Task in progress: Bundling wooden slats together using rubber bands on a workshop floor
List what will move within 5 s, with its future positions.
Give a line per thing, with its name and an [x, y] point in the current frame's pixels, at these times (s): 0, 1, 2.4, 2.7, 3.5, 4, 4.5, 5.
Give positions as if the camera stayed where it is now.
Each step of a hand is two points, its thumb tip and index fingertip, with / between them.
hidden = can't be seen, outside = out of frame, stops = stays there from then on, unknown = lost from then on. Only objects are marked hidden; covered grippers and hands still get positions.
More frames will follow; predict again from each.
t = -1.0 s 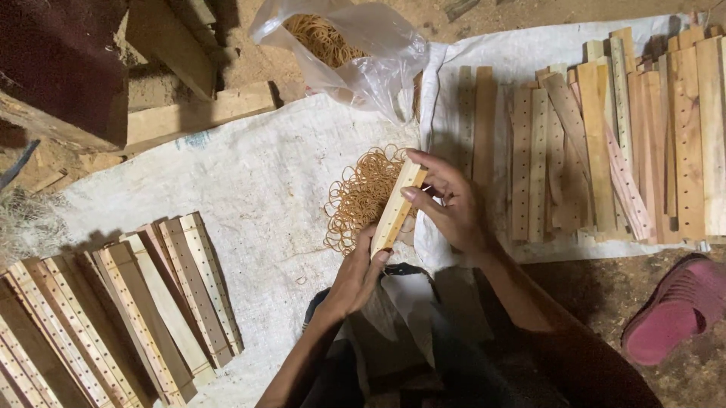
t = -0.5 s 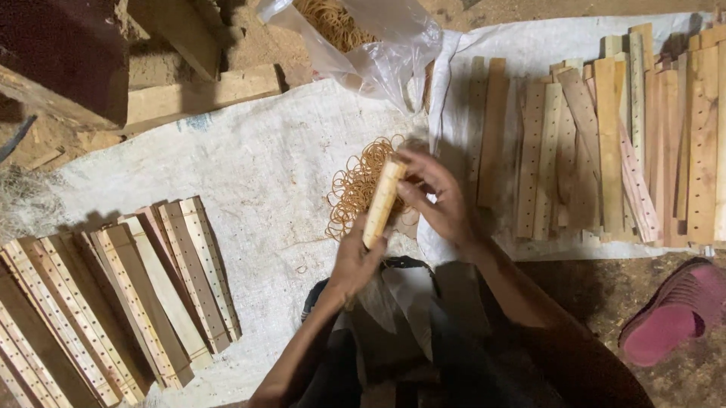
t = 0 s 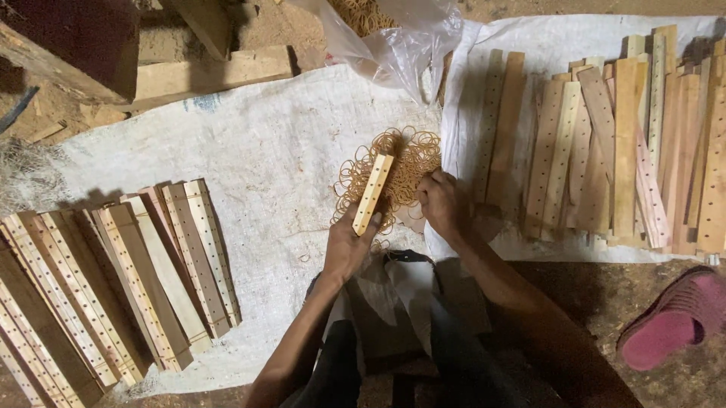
bundle of pale wooden slats: [368, 209] [369, 228] [349, 205] [383, 216] [393, 231] [396, 224] [397, 220] [388, 217]
tan rubber band: hidden hidden [379, 199] [421, 181] [430, 194] [427, 187] [428, 184] [404, 177]
left hand: [390, 219]/[380, 222] [375, 233]/[370, 222] [369, 208]/[370, 201] [405, 232]/[399, 214] [393, 241]/[388, 232] [395, 239]/[387, 229] [395, 240]/[388, 228] [399, 233]/[392, 224]
right hand: [419, 194]/[423, 196] [429, 179]/[426, 179] [441, 213]/[422, 229] [440, 188]/[435, 154] [414, 210]/[417, 176] [420, 199]/[418, 176] [414, 201]/[414, 179] [410, 204]/[412, 162]

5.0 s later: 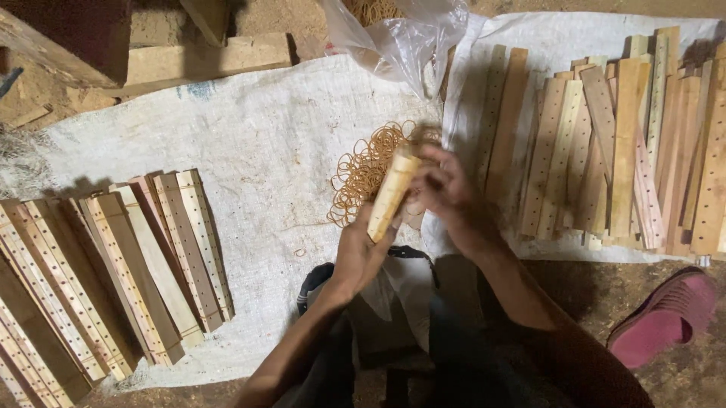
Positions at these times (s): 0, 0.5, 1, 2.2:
bundle of pale wooden slats: [386, 209] [324, 199] [394, 211] [360, 210]
tan rubber band: [403, 168] [231, 194] hidden hidden
left hand: [396, 224]/[389, 215] [299, 187]/[320, 177] [408, 238]/[391, 196] [393, 203]/[379, 212]
right hand: [409, 195]/[411, 152] [392, 216]/[391, 185] [403, 210]/[414, 169] [416, 189]/[421, 184]

